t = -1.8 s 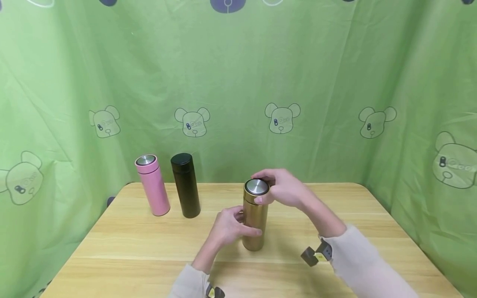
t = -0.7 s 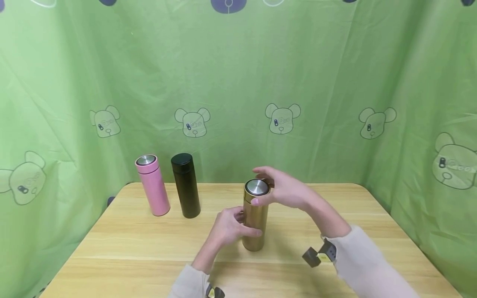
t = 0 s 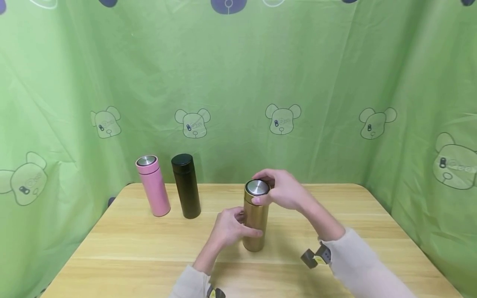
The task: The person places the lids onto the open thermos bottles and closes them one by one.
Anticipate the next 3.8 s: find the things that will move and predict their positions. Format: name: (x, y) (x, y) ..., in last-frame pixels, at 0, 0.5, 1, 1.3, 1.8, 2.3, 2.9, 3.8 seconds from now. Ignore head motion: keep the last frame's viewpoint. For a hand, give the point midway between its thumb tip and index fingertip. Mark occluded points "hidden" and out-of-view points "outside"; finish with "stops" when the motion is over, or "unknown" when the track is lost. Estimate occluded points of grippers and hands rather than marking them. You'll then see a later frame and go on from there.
gold thermos bottle: (255, 226) (255, 226) (255, 226) (255, 227) (255, 226) (255, 227) (237, 211) (218, 189)
gold thermos lid with silver top: (257, 190) (257, 191) (257, 191) (258, 191) (258, 191) (258, 191) (236, 177) (216, 159)
left hand: (270, 221) (270, 222) (270, 221) (270, 222) (271, 222) (270, 222) (251, 205) (231, 185)
right hand: (264, 189) (265, 189) (265, 187) (266, 189) (264, 189) (265, 189) (281, 183) (284, 200)

